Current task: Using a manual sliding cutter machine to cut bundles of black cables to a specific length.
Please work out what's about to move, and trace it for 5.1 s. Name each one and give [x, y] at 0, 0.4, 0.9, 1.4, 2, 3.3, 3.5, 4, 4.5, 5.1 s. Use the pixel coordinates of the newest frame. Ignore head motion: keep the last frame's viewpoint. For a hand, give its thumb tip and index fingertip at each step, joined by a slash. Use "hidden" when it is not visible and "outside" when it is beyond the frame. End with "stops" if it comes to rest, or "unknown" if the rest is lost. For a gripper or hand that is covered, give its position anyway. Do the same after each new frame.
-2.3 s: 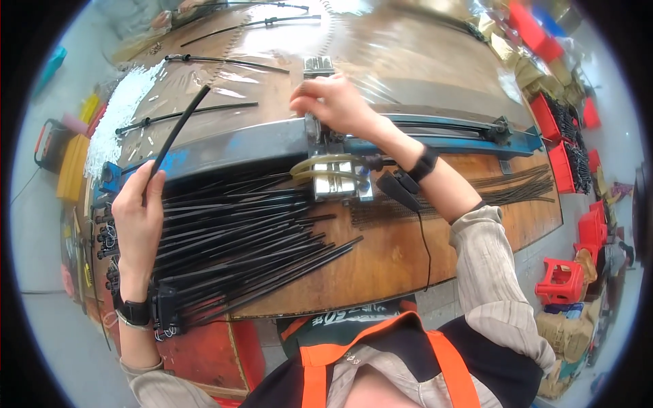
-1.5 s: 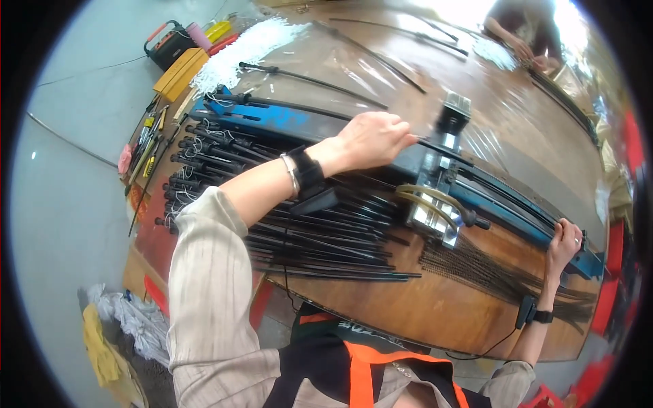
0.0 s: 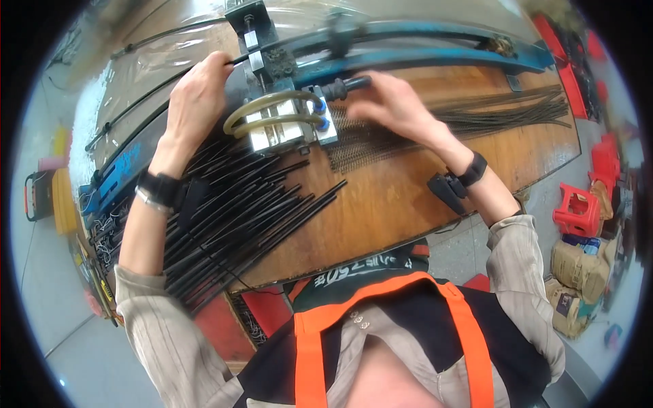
black tube with end fitting: [163, 87] [140, 114] [145, 96] stops
black tube with end fitting: hidden hidden [217, 221] [263, 218] [364, 56] [77, 129] [77, 185] [95, 177] [148, 124] [152, 120]
long thin coil spring: hidden hidden [442, 138] [440, 134] [507, 98] outside outside [256, 14] [381, 35] [356, 34]
left hand: [225, 66]/[218, 67] [187, 132]/[179, 125] [249, 198]/[240, 192] [293, 203]/[292, 192] [357, 75]/[398, 56] [82, 122]/[79, 109] [84, 170]/[78, 159] [101, 170]/[95, 160] [231, 72]/[223, 79] [224, 73]/[217, 81]
right hand: [354, 111]/[359, 91] [370, 149]/[383, 134] [344, 167]/[340, 152] [344, 180]/[331, 163] [466, 89]/[484, 71] [310, 39]/[305, 31] [242, 48]/[235, 41] [271, 40]/[272, 42] [468, 33]/[468, 30] [409, 78]/[401, 58]

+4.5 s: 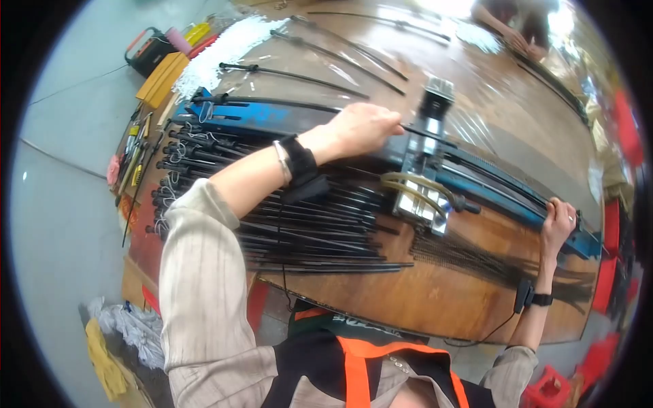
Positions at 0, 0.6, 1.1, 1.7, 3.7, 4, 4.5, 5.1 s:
black tube with end fitting: [316, 107] [309, 109] [314, 112] [301, 78] [327, 72] stops
black tube with end fitting: hidden hidden hidden hidden [466, 189] [446, 166] [329, 53] [259, 100]
long thin coil spring: hidden hidden hidden hidden [543, 276] [535, 265] [522, 162] [473, 78]
left hand: [399, 130]/[389, 128] [393, 126]/[382, 126] [393, 128]/[381, 125] [344, 102]/[351, 96] [466, 182]/[488, 184] [441, 167]/[467, 168] [328, 63]/[339, 48] [262, 103]/[266, 84]
right hand: [551, 204]/[552, 202] [497, 218]/[502, 202] [462, 211]/[466, 199] [435, 246]/[445, 239] [506, 230]/[533, 214] [507, 236]/[525, 217] [501, 200]/[502, 192] [408, 117]/[411, 113]

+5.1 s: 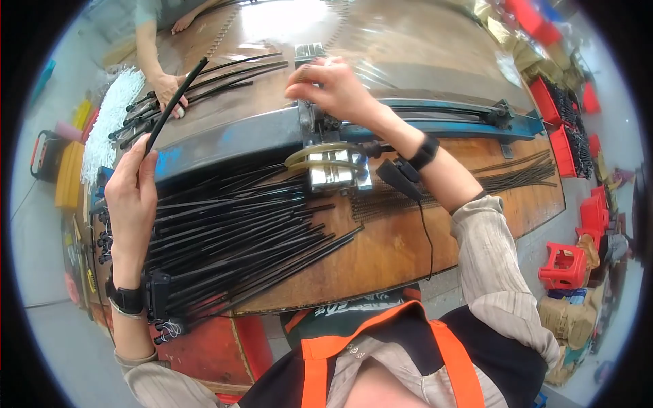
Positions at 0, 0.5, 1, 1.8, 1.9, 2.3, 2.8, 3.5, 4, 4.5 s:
black tube with end fitting: [145, 153] [159, 150] [201, 132] [216, 126] [218, 124] [197, 133] [205, 127] [226, 128] [224, 104] hidden
long thin coil spring: [339, 26] [358, 89] [401, 102] hidden hidden hidden hidden hidden hidden hidden
long thin coil spring: hidden hidden hidden hidden hidden hidden hidden hidden [448, 206] [443, 221]
left hand: [148, 154]/[144, 134] [181, 146]/[182, 130] [281, 116]/[274, 117] [278, 110]/[269, 115] [278, 110]/[268, 116] [288, 108]/[275, 113] [287, 111]/[274, 115] [279, 113]/[268, 116] [237, 114]/[239, 99] [321, 274]/[314, 272]
right hand: [289, 93]/[290, 88] [438, 96]/[435, 94] [473, 107]/[475, 105] [412, 153]/[409, 140] [407, 154]/[403, 141] [425, 157]/[419, 150] [418, 162]/[414, 157] [388, 149]/[380, 140] [374, 228]/[370, 220] [370, 250]/[366, 240]

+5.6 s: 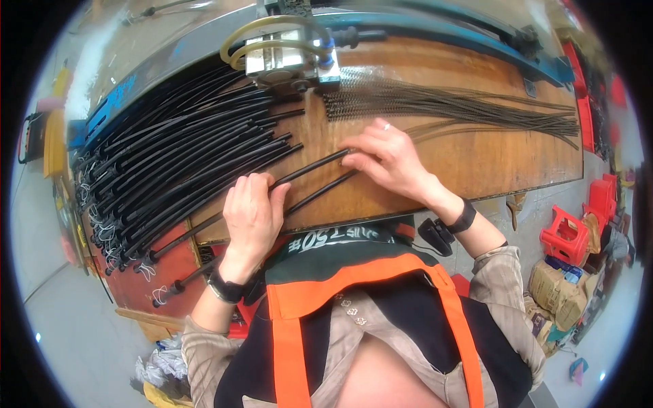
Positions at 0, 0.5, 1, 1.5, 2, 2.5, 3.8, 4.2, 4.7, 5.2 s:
black tube with end fitting: [267, 224] [266, 205] [265, 209] [271, 231] stops
black tube with end fitting: [250, 198] [263, 200] [265, 203] [265, 216] stops
black tube with end fitting: hidden hidden hidden hidden [250, 200] [262, 197] [264, 208] stops
long thin coil spring: [444, 123] [451, 127] [454, 132] [461, 142] stops
long thin coil spring: hidden hidden hidden [447, 124] [442, 137] [444, 129] [453, 139] stops
long thin coil spring: hidden hidden hidden hidden hidden hidden [435, 139] [422, 126] [441, 126] [451, 131]
left hand: [284, 183]/[273, 183] [288, 194]/[278, 193] [291, 192]/[282, 190] [285, 185]/[279, 174] [283, 189]/[277, 186] [295, 191]/[291, 188] [316, 186]/[311, 183] [328, 184]/[324, 183] [317, 171]/[313, 171] [251, 177]/[245, 167]
right hand: [349, 159]/[346, 142] [353, 173]/[357, 147] [361, 165]/[352, 152] [368, 144]/[354, 130] [342, 170]/[340, 158] [351, 176]/[347, 162] [355, 180]/[328, 159] [353, 178]/[319, 156] [364, 164]/[358, 142] [383, 113]/[376, 100]

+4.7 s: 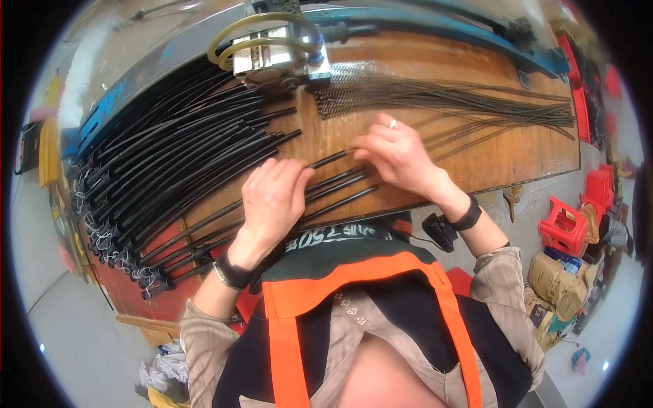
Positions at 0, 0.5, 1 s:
black tube with end fitting: [199, 191] [198, 201] [233, 200]
left hand: [310, 171]/[305, 170] [244, 179]/[237, 169] [291, 176]/[288, 171]
right hand: [357, 161]/[350, 139] [374, 109]/[367, 96] [369, 126]/[350, 100]

